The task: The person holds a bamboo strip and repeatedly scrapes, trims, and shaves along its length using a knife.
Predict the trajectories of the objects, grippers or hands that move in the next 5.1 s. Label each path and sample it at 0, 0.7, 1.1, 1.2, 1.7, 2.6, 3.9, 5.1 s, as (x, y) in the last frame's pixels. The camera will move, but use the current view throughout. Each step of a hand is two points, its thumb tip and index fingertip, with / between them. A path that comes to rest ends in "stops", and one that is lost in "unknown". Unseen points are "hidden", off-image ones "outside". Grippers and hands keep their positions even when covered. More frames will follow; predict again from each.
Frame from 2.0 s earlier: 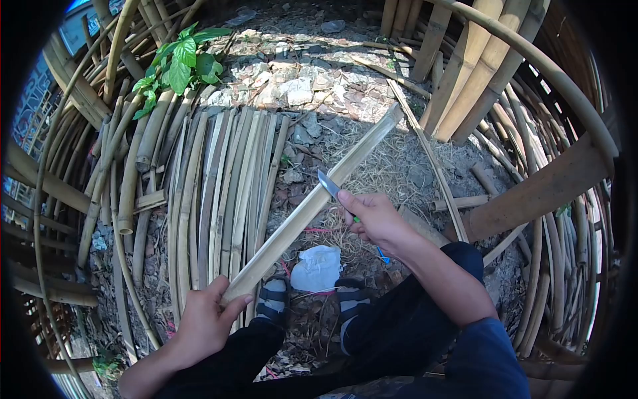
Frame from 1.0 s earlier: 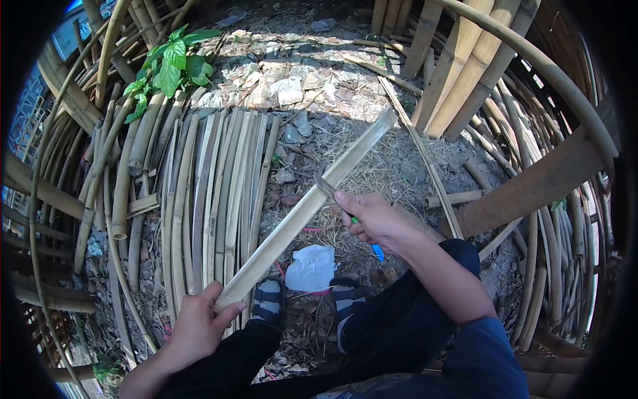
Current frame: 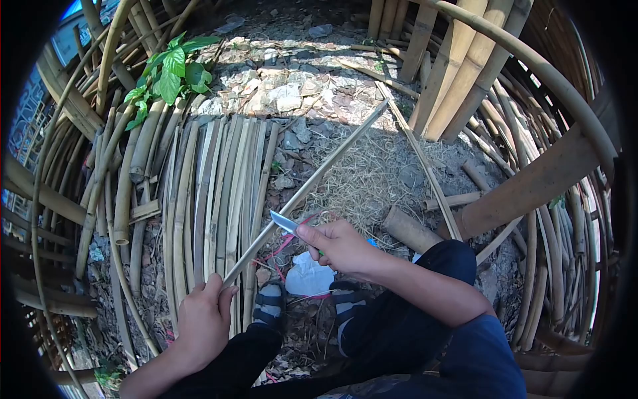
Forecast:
long split bamboo strip: (272, 227) (273, 239) (271, 235) (265, 234) (270, 235) (252, 258) (245, 254) (266, 237)
green-handled knife: (297, 230) (298, 233) (304, 224) (330, 193) (276, 253) (267, 276) (315, 207) (308, 225)
left hand: (230, 291)/(217, 296) (234, 292)/(231, 277) (231, 291)/(228, 276) (225, 292)/(222, 278) (230, 289)/(229, 274) (237, 289)/(231, 271) (223, 288)/(224, 291) (225, 293)/(226, 281)
right hand: (298, 225)/(315, 259) (298, 226)/(314, 259) (306, 216)/(322, 246) (331, 192)/(341, 223) (277, 257)/(292, 281) (267, 278)/(282, 298) (309, 216)/(320, 243) (298, 230)/(322, 239)

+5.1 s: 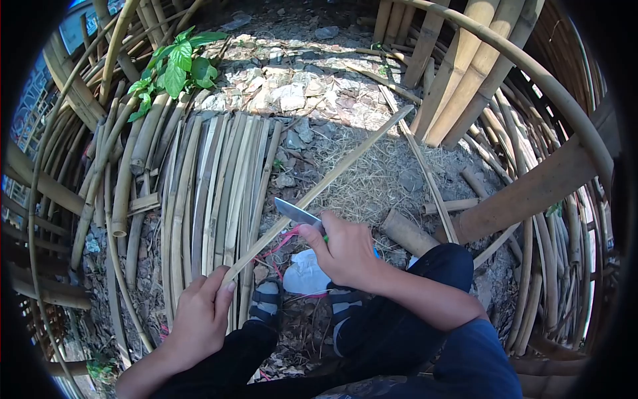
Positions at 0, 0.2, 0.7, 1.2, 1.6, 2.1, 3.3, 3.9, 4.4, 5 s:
long split bamboo strip: (271, 232) (271, 235) (266, 228) (266, 222) (262, 225) (262, 221) (271, 218) (267, 231) (259, 244) (298, 225)
green-handled knife: (313, 221) (316, 215) (322, 197) (330, 190) (358, 156) (365, 145) (411, 161) (448, 134) (435, 163) (387, 236)
left hand: (228, 286)/(229, 275) (230, 286)/(226, 274) (225, 284)/(219, 281) (224, 282)/(219, 279) (219, 286)/(215, 285) (216, 287)/(213, 288) (222, 280)/(218, 292) (229, 264)/(230, 282) (255, 257)/(244, 268) (311, 251)/(309, 235)
right hand: (304, 226)/(325, 236) (306, 219)/(329, 228) (316, 201)/(333, 218) (321, 192)/(342, 206) (356, 160)/(365, 184) (364, 145)/(376, 170) (406, 130)/(401, 151) (455, 117)/(437, 119) (436, 148)/(430, 153) (393, 232)/(394, 234)

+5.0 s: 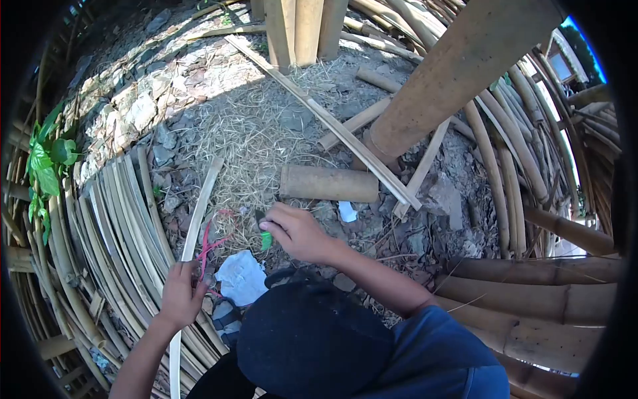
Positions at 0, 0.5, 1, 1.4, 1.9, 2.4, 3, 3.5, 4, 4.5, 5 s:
long split bamboo strip: (187, 257) (182, 270) stops
green-handled knife: (264, 229) (315, 235) (285, 221) (313, 162) hidden hidden (307, 157) (314, 157) (301, 167) (251, 169) (185, 219)
short thick wooden club: hidden hidden (345, 252) (340, 243) (359, 128) (354, 165) (358, 163) (342, 154) (379, 179) (318, 244) (303, 247)
left hand: (207, 284)/(196, 268) (312, 246)/(309, 238) (286, 221)/(282, 221) (319, 161)/(313, 160) (322, 168)/(319, 164) (323, 170)/(321, 166) (306, 154)/(300, 161) (313, 164)/(311, 160) (304, 164)/(301, 163) (240, 151)/(245, 149) (143, 263)/(146, 260)
right hand: (268, 222)/(273, 220) (321, 237)/(320, 235) (338, 288)/(345, 281) (345, 257)/(356, 249) (353, 171)/(365, 144) (354, 189)/(365, 169) (357, 187)/(365, 171) (336, 183)/(346, 165) (360, 209)/(370, 200) (313, 242)/(324, 229) (185, 219)/(194, 233)

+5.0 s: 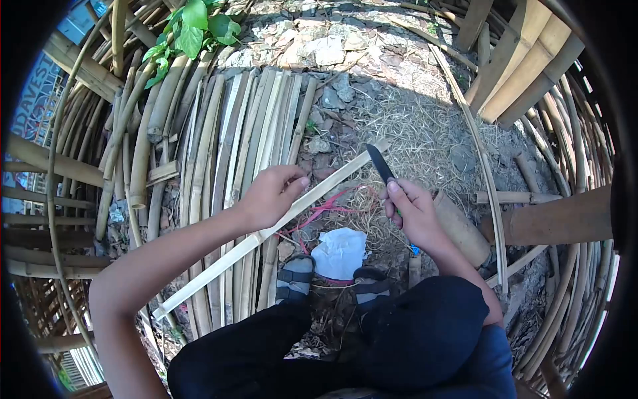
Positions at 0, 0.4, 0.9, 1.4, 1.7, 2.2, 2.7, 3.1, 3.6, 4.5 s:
long split bamboo strip: (267, 230) (273, 222) (287, 227) (292, 230) (291, 232) (296, 237) (301, 230) (310, 227) (304, 230) (300, 231)
green-handled knife: (390, 182) (365, 181) (313, 220) (294, 257) (295, 257) (303, 257) (318, 235) (318, 242) (319, 237) (331, 220)
left hand: (304, 183)/(303, 182) (276, 231)/(274, 216) (285, 257)/(277, 250) (289, 264)/(288, 260) (287, 261)/(287, 263) (288, 262)/(285, 273) (288, 263)/(284, 275) (293, 267)/(283, 282) (295, 265)/(278, 274) (296, 263)/(285, 279)
right hand: (393, 183)/(385, 198) (368, 168)/(359, 189) (317, 218)/(314, 229) (292, 256)/(297, 273) (295, 256)/(302, 272) (305, 251)/(313, 269) (320, 232)/(328, 250) (320, 237)/(329, 256) (319, 236)/(327, 255) (327, 226)/(335, 245)

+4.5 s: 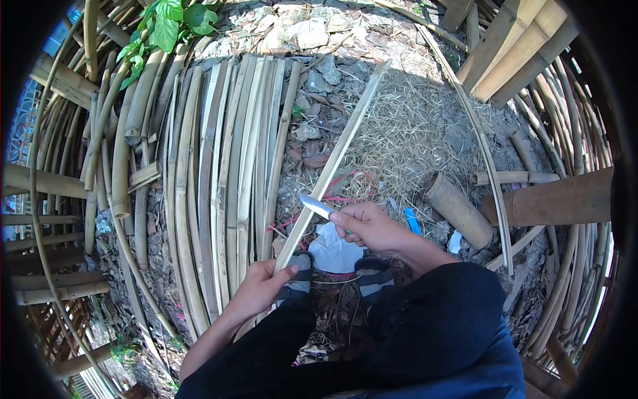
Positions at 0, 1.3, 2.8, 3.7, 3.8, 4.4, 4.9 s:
long split bamboo strip: (298, 229) (313, 220) (312, 223) (318, 221) (319, 221) (319, 219) (330, 220)
green-handled knife: (332, 214) (392, 131) (381, 151) (453, 114) (441, 114) (429, 117) (429, 136)
left hand: (297, 265)/(287, 284) (295, 276)/(283, 295) (293, 278)/(283, 296) (296, 279)/(284, 296) (297, 278)/(285, 296) (294, 278)/(272, 286) (304, 281)/(284, 296)
right hand: (329, 221)/(339, 242) (392, 130)/(399, 153) (382, 148)/(394, 171) (445, 108)/(437, 123) (430, 109)/(428, 125) (416, 115)/(415, 126) (423, 119)/(424, 125)

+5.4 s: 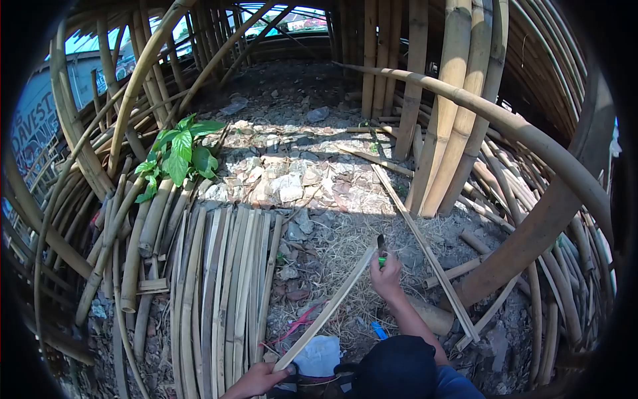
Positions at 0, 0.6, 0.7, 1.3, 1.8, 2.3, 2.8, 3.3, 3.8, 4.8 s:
long split bamboo strip: (305, 338) (260, 314) (254, 309) (244, 295) (255, 288) (277, 311) (276, 318) stops
green-handled knife: (382, 255) (381, 254) (372, 260) (385, 253) (285, 290) (277, 337) (280, 337) (286, 335) (295, 322) (293, 334)
left hand: (292, 369)/(281, 385) (265, 350)/(257, 355) (260, 342)/(252, 344) (251, 321)/(241, 324) (247, 316)/(250, 331) (265, 338)/(268, 346) (265, 341)/(266, 346) (268, 340)/(270, 348) (266, 342)/(268, 352) (268, 343)/(269, 358)
right hand: (376, 256)/(380, 253) (379, 258)/(383, 259) (371, 262)/(374, 260) (393, 259)/(392, 252) (287, 291)/(289, 305) (278, 336)/(291, 352) (279, 336)/(292, 349) (286, 335)/(294, 344) (296, 323)/(306, 332) (293, 333)/(306, 343)

